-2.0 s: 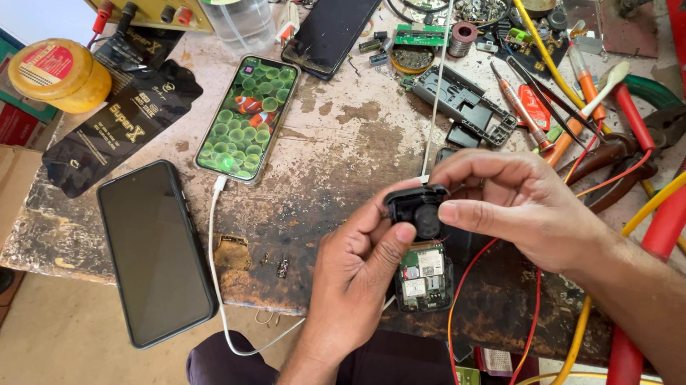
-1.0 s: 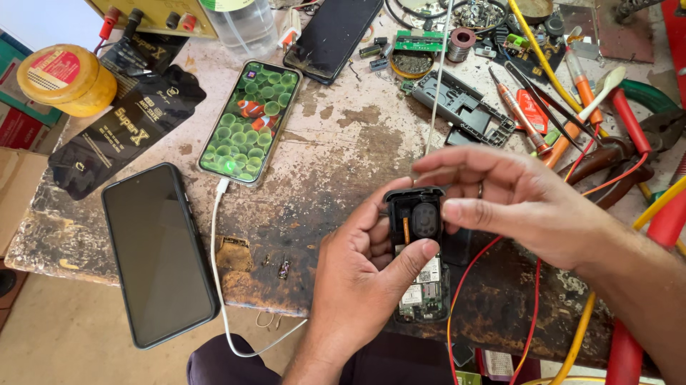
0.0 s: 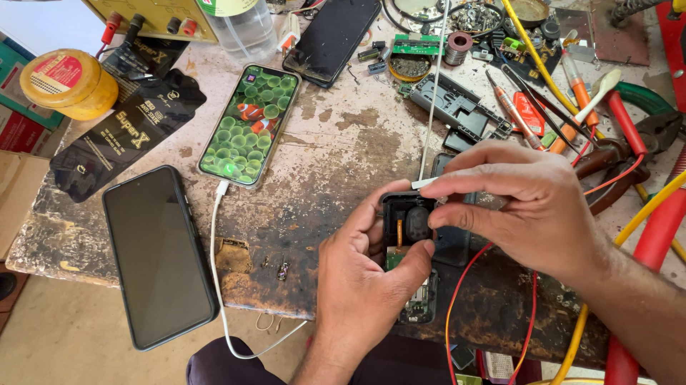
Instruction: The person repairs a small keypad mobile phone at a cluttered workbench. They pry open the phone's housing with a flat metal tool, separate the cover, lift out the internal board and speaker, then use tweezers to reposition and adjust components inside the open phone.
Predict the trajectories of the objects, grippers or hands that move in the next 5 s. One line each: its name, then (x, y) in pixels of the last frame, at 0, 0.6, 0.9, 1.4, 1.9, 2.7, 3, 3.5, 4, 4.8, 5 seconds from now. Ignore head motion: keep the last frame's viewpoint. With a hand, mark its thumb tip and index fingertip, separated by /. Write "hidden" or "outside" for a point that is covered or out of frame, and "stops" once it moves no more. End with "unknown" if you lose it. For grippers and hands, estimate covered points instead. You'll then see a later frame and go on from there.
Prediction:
black keypad phone: (411, 257) (414, 263) (415, 265) (418, 266) (412, 257) (400, 235) (395, 225) (384, 218) (379, 209) (374, 207) (370, 208)
grey phone rear housing frame: (461, 110) (461, 110) (461, 110) (461, 110) (461, 110) (461, 114) (513, 95) (530, 74) (378, 203) (374, 206) (370, 207)
left hand: (429, 250)/(407, 188) (436, 252)/(422, 202) (434, 256)/(419, 204) (433, 258)/(421, 206) (429, 247)/(394, 183) (400, 230)/(364, 178) (385, 225)/(350, 171) (371, 225)/(339, 170) (349, 229)/(327, 164) (349, 207)/(325, 168) (350, 206)/(335, 172)
right hand: (436, 220)/(431, 188) (447, 217)/(443, 197) (447, 223)/(444, 205) (449, 215)/(438, 200) (521, 118)/(499, 119) (485, 157)/(498, 131) (521, 133)/(548, 88) (535, 125)/(546, 123) (434, 254)/(414, 251) (418, 267)/(420, 150) (417, 264)/(423, 151)

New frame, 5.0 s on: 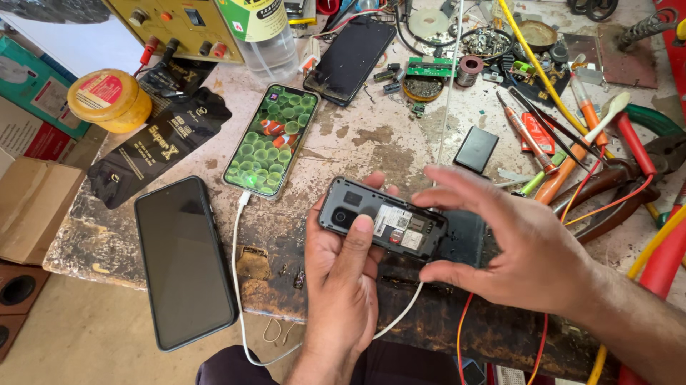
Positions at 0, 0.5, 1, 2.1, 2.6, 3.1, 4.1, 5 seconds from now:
black keypad phone: (383, 220) (405, 210) (415, 223) (416, 222) (407, 239) (406, 236) (406, 236) (448, 235)
grey phone rear housing frame: (383, 219) (405, 215) (415, 226) hidden hidden hidden hidden (448, 242)
left hand: (364, 218)/(349, 185) (368, 228)/(359, 205) (410, 237)/(388, 211) (404, 251)/(412, 219) (391, 256)/(408, 232) (392, 256)/(409, 234) (394, 256)/(410, 234) (430, 250)/(416, 216)
right hand: (429, 277)/(436, 166) (449, 222)/(447, 188) (441, 236)/(437, 204) (466, 227)/(479, 210) (466, 242)/(486, 226) (473, 236)/(487, 223) (473, 234)/(480, 229) (455, 255)/(479, 205)

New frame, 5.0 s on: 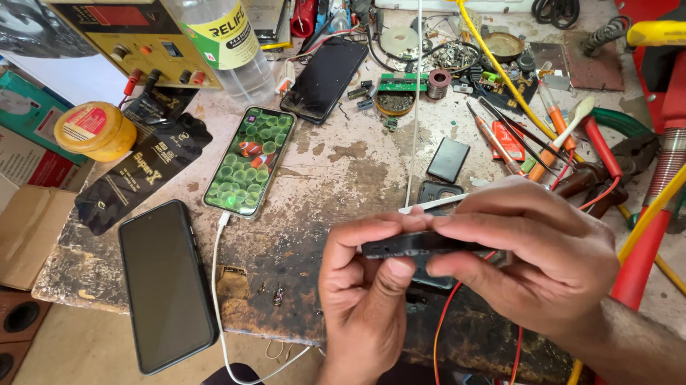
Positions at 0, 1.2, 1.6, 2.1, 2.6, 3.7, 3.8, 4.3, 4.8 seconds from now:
black keypad phone: (423, 246) (431, 244) (420, 238) (411, 247) (391, 218) (412, 200) stops
grey phone rear housing frame: (423, 252) (431, 247) (420, 238) (411, 247) hidden hidden hidden hidden hidden
left hand: (408, 261)/(393, 228) (405, 241)/(404, 209) (385, 227)/(385, 204) (391, 235)/(370, 218) (391, 270)/(352, 208) (412, 272)/(372, 211) (409, 271)/(365, 211) (422, 280)/(379, 218) (396, 273)/(376, 218)
right hand: (431, 266)/(449, 216) (424, 240)/(428, 219) (417, 240)/(417, 203) (418, 237)/(408, 215) (416, 248)/(416, 226) (452, 243)/(426, 153) (440, 252)/(421, 149) (438, 265)/(413, 153) (440, 265)/(420, 150)

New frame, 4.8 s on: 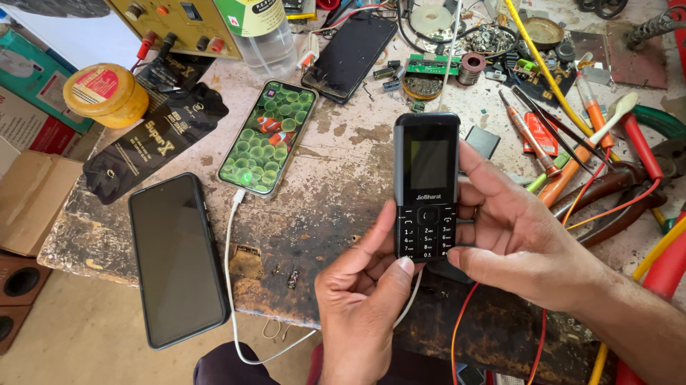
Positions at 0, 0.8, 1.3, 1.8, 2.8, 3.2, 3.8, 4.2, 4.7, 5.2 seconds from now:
black keypad phone: (427, 189) (436, 189) (435, 190) (416, 197) (378, 214) (362, 211) (348, 203) (355, 208) (361, 220) (377, 242)
grey phone rear housing frame: hidden hidden hidden hidden (381, 209) (362, 210) (348, 202) (355, 207) (361, 220) (377, 242)
black metal tweezers: (556, 126) (556, 126) (556, 126) (556, 126) (556, 126) (556, 126) (530, 115) (560, 126) (540, 172) (526, 234)
left hand: (408, 263)/(391, 206) (425, 271)/(397, 204) (425, 271)/(396, 207) (420, 241)/(359, 180) (404, 228)/(319, 163) (373, 239)/(305, 157) (351, 206)/(335, 174) (375, 222)/(339, 177) (387, 230)/(373, 189) (406, 249)/(387, 215)
right hand: (456, 258)/(444, 139) (458, 260)/(428, 175) (454, 260)/(425, 180) (447, 265)/(428, 154) (440, 265)/(419, 180) (431, 256)/(436, 178) (534, 138)/(557, 97) (522, 154)/(518, 140) (482, 199)/(522, 161) (448, 232)/(478, 211)

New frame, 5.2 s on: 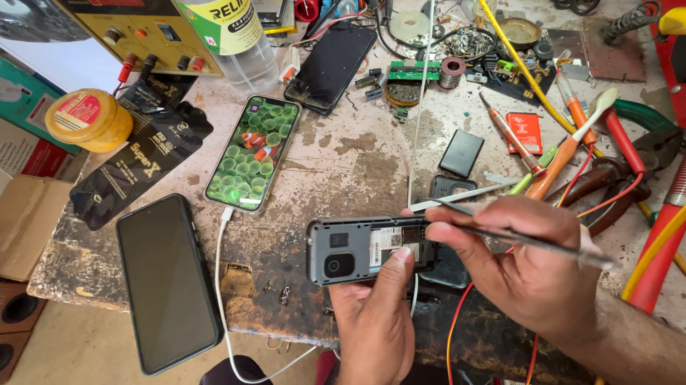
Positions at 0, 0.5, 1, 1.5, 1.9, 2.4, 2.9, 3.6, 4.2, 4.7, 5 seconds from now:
black keypad phone: (371, 249) (378, 232) (396, 235) (389, 237) (377, 229) (374, 231) (376, 245) (367, 253) (369, 256) (373, 237) (371, 235)
grey phone rear housing frame: (371, 249) (378, 232) (396, 235) (390, 237) (377, 228) (374, 227) (376, 242) (367, 251) (369, 254) (373, 233) (371, 231)
black metal tweezers: (514, 235) (472, 167) (533, 186) (491, 188) (504, 166) (517, 175) (499, 173) (514, 187) (515, 187) (447, 290) (575, 153)
left hand: (400, 255)/(379, 221) (402, 250)/(369, 217) (398, 235)/(383, 210) (395, 234)/(379, 201) (365, 244)/(354, 190) (386, 252)/(317, 193) (409, 275)/(316, 201) (401, 291)/(310, 208) (407, 296)/(315, 210) (398, 267)/(306, 205) (383, 254)/(308, 195)
right hand: (440, 236)/(467, 214) (461, 182)/(460, 154) (460, 215)/(496, 175) (456, 206)/(478, 165) (468, 201)/(472, 161) (467, 217)/(480, 174) (464, 223)/(470, 186) (469, 234)/(481, 196) (471, 235)/(482, 197) (438, 300)/(471, 308) (539, 192)/(525, 163)

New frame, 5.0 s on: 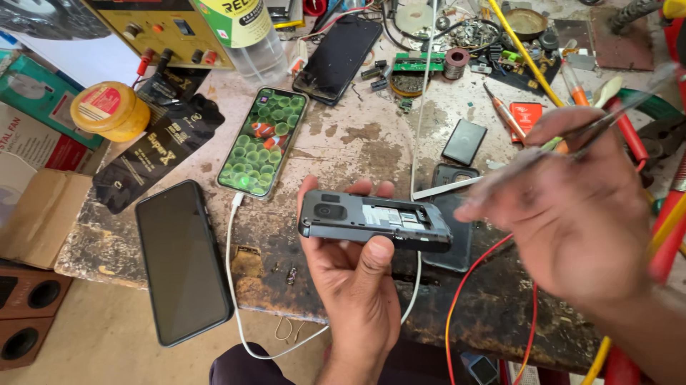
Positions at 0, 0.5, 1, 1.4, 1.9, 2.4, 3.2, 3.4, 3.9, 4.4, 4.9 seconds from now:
black keypad phone: (375, 222) (383, 226) (395, 234) (392, 236) (372, 232) (353, 246) (370, 262) (368, 261) (403, 300) (439, 305) (371, 251)
grey phone rear housing frame: (375, 218) (386, 219) (406, 217) (403, 215) (465, 157) (453, 175) stops
black metal tweezers: (573, 139) (451, 253) (473, 245) (465, 248) (540, 153) (475, 237) (470, 239) (467, 236) (482, 241) (510, 236) (462, 223)
left hand: (385, 239)/(314, 184) (386, 253)/(326, 170) (425, 269)/(351, 166) (411, 258)/(355, 181) (394, 257)/(368, 198) (388, 251)/(342, 220) (420, 255)/(397, 228) (418, 256)/(395, 230) (423, 297)/(371, 297) (452, 322)/(412, 300) (400, 247)/(380, 214)
right hand: (538, 178)/(525, 151) (453, 294)/(439, 239) (475, 286)/(456, 239) (460, 277)/(458, 236) (516, 111)/(512, 117) (456, 245)/(444, 226) (460, 250)/(449, 235) (461, 248)/(451, 235) (463, 259)/(459, 235) (473, 265)/(470, 245) (461, 222)/(444, 221)

